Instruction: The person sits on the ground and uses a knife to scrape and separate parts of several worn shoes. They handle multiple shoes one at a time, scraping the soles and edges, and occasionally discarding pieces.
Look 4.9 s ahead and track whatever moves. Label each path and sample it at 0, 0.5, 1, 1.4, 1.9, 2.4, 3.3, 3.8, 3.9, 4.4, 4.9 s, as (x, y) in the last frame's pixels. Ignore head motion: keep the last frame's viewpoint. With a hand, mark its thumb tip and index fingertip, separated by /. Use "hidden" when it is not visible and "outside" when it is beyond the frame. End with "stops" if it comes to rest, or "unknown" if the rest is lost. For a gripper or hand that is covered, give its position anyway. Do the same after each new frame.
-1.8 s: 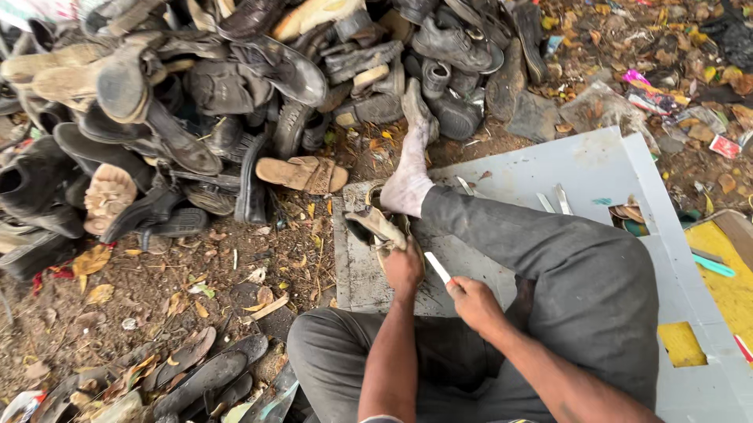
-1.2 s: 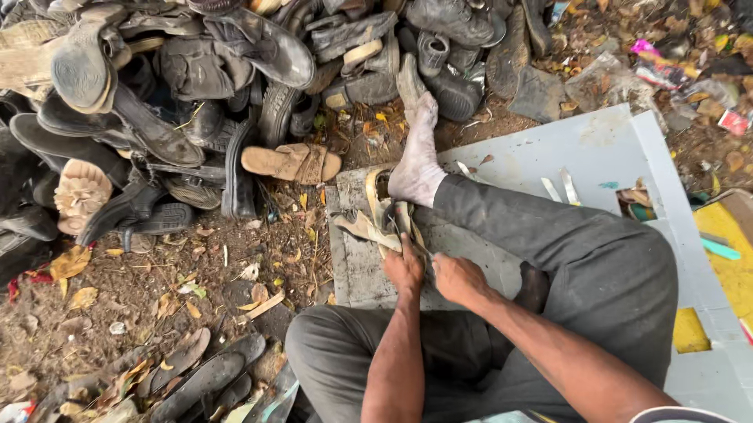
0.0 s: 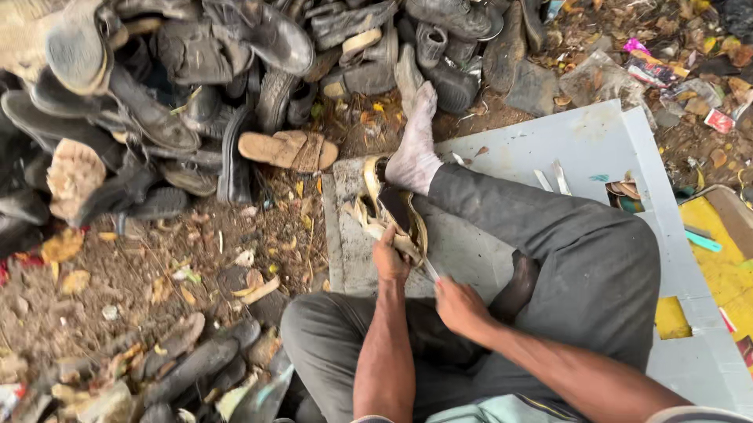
red-handled knife: (432, 273) (444, 272) (437, 283) (435, 296) (429, 264) (401, 270) (357, 207) (357, 212) (357, 209) (363, 224) (386, 238)
worn beige shoe with cream sole: (395, 211) (397, 215) (397, 217) (397, 224) (398, 218) (396, 219) (380, 218) stops
left hand: (388, 232)/(393, 232) (391, 231)/(398, 232) (395, 233)/(401, 231) (390, 233)/(401, 226) (388, 231)/(404, 219) (354, 247)/(347, 252) (359, 213)/(353, 213) (355, 219)/(350, 221) (355, 223)/(347, 213) (355, 220)/(337, 219) (348, 231)/(341, 229)
right hand: (439, 287)/(442, 288) (450, 286)/(454, 285) (442, 289)/(445, 290) (434, 299)/(440, 299) (423, 280)/(425, 285) (408, 280)/(408, 274) (372, 212)/(361, 195) (381, 228)/(369, 211) (379, 227)/(365, 206) (388, 240)/(373, 221) (401, 250)/(393, 233)

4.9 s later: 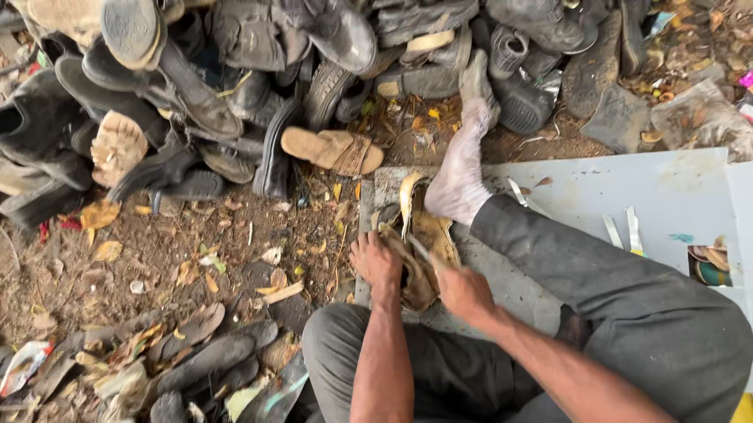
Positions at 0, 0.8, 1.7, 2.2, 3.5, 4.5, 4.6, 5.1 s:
red-handled knife: (425, 254) (447, 291) (425, 253) (443, 281) (458, 295) (494, 282) (495, 289) (475, 289)
worn beige shoe with cream sole: (428, 233) (433, 250) (430, 233) (429, 243) (430, 252) stops
torn beige shoe upper: hidden hidden hidden hidden (408, 297) (205, 319) hidden hidden
left hand: (386, 236)/(379, 231) (392, 246)/(386, 225) (412, 264)/(407, 257) (423, 299)/(418, 281) (440, 341)/(438, 320) (232, 292)/(212, 276) (100, 357)/(62, 346) (398, 323)/(378, 297)
right hand: (439, 271)/(434, 250) (462, 302)/(442, 283) (442, 263)/(433, 250) (477, 299)/(445, 271) (505, 310)/(476, 292) (514, 302)/(508, 285) (514, 307)/(508, 288) (490, 301)/(485, 291)

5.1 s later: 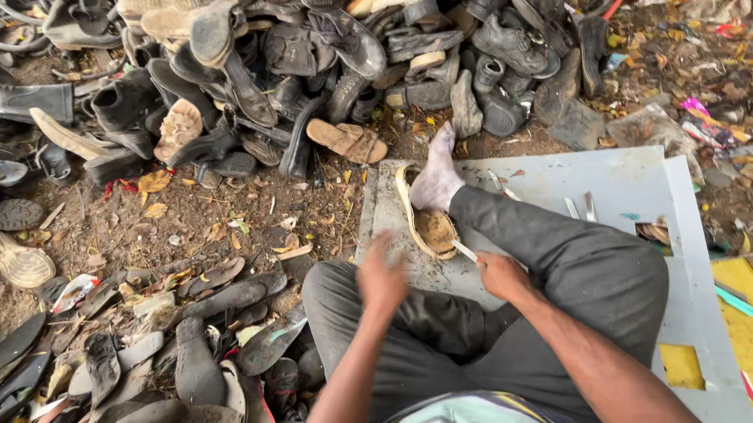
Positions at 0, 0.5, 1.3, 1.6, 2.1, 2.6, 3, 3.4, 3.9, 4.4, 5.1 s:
red-handled knife: (466, 251) (464, 238) (460, 226) (452, 226) (490, 220) (455, 228) (451, 237) (461, 223) (446, 238) (476, 228) (484, 218)
worn beige shoe with cream sole: (426, 216) (433, 211) (427, 210) (427, 210) (414, 252) hidden hidden hidden hidden hidden hidden
tan strapped sandal: (347, 140) (347, 140) (347, 140) (347, 140) (347, 140) (347, 140) (352, 130) (399, 208) (426, 232) (432, 226) (425, 235)
left hand: (396, 257)/(382, 236) (451, 251)/(432, 223) (228, 254)/(208, 235) (310, 285)/(310, 275) (390, 264)/(401, 255) (302, 128)/(297, 132) (357, 125)/(354, 130) (384, 204)/(384, 206) (409, 223)/(403, 225) (448, 252)/(435, 233) (445, 244)/(447, 241)
right hand: (478, 261)/(475, 255) (477, 247)/(476, 247) (461, 243)/(475, 238) (453, 244)/(460, 236) (479, 244)/(481, 246) (448, 244)/(450, 247) (448, 252)/(455, 257) (452, 240)/(457, 248) (433, 271)/(452, 260) (455, 252)/(472, 253) (465, 234)/(480, 241)

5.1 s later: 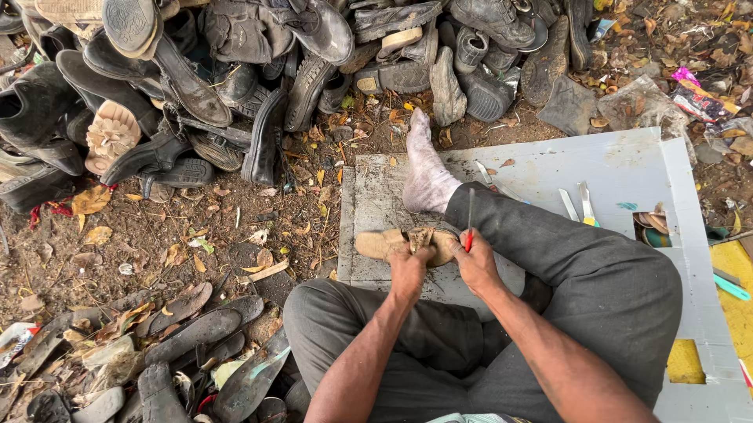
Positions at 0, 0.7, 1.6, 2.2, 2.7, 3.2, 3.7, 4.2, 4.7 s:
red-handled knife: (469, 223) (485, 220) (478, 249) (459, 234) (467, 213) (454, 208) (408, 194) (427, 196) (424, 276)
tan strapped sandal: (408, 246) (414, 245) (408, 265) (400, 254) (410, 264) (410, 259) (426, 239) (415, 235) (391, 268)
left hand: (430, 254)/(431, 250) (440, 260)/(443, 253) (428, 245)/(434, 253) (432, 254)/(434, 252) (435, 258)/(437, 252) (425, 241)/(421, 257) (414, 230)/(409, 220) (410, 237)/(404, 215) (338, 225)/(346, 245)
right hand: (450, 242)/(466, 248) (460, 233)/(474, 242) (453, 252)/(472, 259) (439, 257)/(457, 257) (447, 235)/(468, 237) (438, 231)/(454, 223) (416, 220)/(424, 200) (414, 229)/(425, 227) (404, 288)/(422, 293)

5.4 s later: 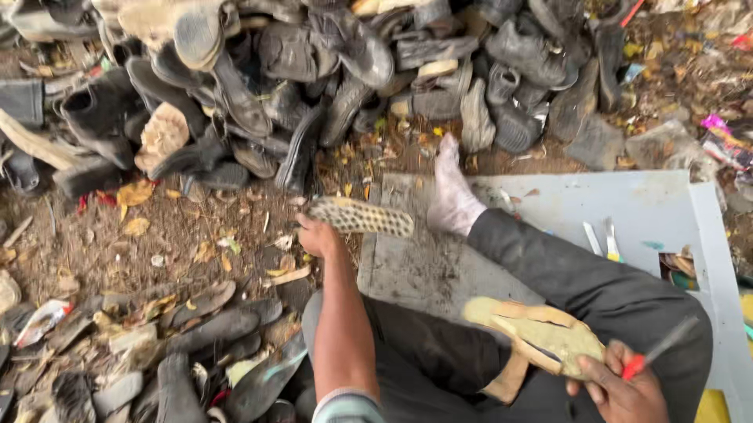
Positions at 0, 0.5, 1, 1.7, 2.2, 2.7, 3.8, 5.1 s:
red-handled knife: (653, 352) (437, 232) (535, 246) (444, 278) (453, 282) (466, 260) (413, 255) (414, 254)
tan strapped sandal: (538, 336) (380, 233) hidden hidden hidden hidden hidden hidden
honeycomb-patterned sandal sole: (359, 217) (378, 246) (413, 261) hidden hidden hidden hidden hidden
black leather shoe: (301, 148) (301, 148) (301, 148) (301, 148) (304, 136) (410, 241) (405, 238) (407, 231)
left hand: (301, 215)/(316, 225) (343, 231)/(348, 241) (343, 243)/(349, 248) (287, 202)/(272, 196) (305, 181)/(277, 168) (399, 246)/(376, 240) (401, 257)/(400, 256) (404, 256)/(402, 252)
right hand: (584, 355)/(612, 366) (406, 266)/(411, 266) (512, 258)/(501, 256) (456, 292)/(450, 301) (471, 302)/(459, 297) (479, 282)/(470, 276) (434, 265)/(435, 265) (425, 264)/(425, 263)

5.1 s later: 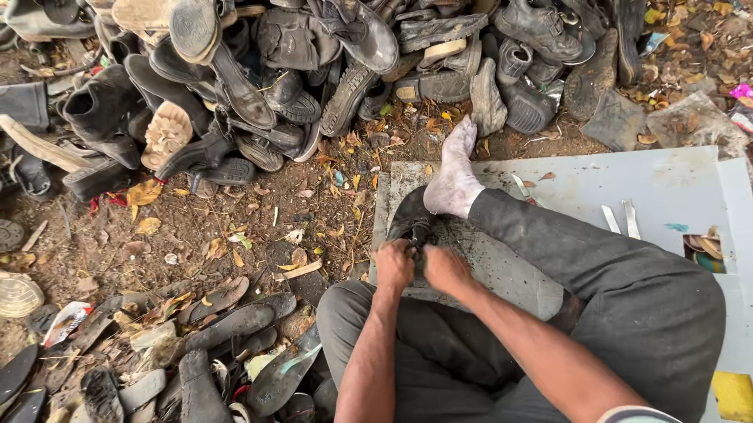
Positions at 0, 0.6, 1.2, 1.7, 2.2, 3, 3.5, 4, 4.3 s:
red-handled knife: (420, 249) (444, 272) (471, 297) (473, 291) (476, 284) (484, 281) (463, 290) (473, 282) (479, 281)
black leather shoe: (411, 227) (420, 226) (447, 237) (458, 239) (462, 238) (465, 242) (469, 242) (477, 244) (452, 259)
left hand: (410, 251)/(408, 248) (427, 249)/(423, 245) (459, 247)/(460, 246) (463, 246)/(466, 243) (463, 245)/(467, 245) (488, 268)/(482, 263) (483, 242)/(483, 241) (465, 258)/(470, 258) (471, 262)/(470, 257)
right hand: (431, 258)/(431, 257) (437, 266)/(437, 268) (473, 305)/(474, 305) (472, 304)/(469, 312) (473, 291)/(468, 302) (478, 287)/(467, 296) (465, 289)/(466, 289) (473, 295)/(467, 297) (483, 290)/(478, 288)

